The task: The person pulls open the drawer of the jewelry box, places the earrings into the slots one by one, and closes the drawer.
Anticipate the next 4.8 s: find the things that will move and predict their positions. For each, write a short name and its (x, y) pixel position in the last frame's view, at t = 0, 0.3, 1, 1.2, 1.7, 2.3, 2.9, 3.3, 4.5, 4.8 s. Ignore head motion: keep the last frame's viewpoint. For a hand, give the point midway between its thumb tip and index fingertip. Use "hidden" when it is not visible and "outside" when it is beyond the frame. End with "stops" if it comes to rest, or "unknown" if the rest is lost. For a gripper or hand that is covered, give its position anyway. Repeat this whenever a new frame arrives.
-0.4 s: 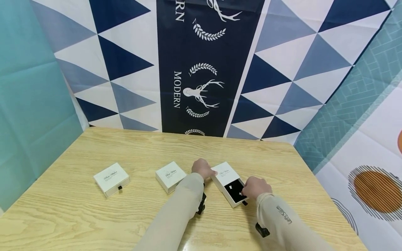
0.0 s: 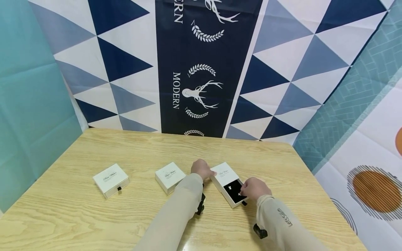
small silver earring: (239, 194) (235, 186) stops
right hand: (250, 194) (251, 190) (257, 204) (254, 206) (250, 206) (252, 206) (250, 202) (249, 202) (247, 196) (246, 195)

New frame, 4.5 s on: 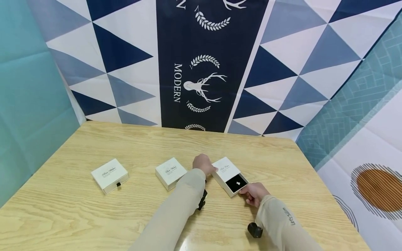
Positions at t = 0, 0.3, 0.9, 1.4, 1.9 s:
white jewelry box drawer with black lining: (236, 185) (236, 185) (232, 181) stops
right hand: (249, 193) (249, 192) (245, 187) (242, 184) (240, 183)

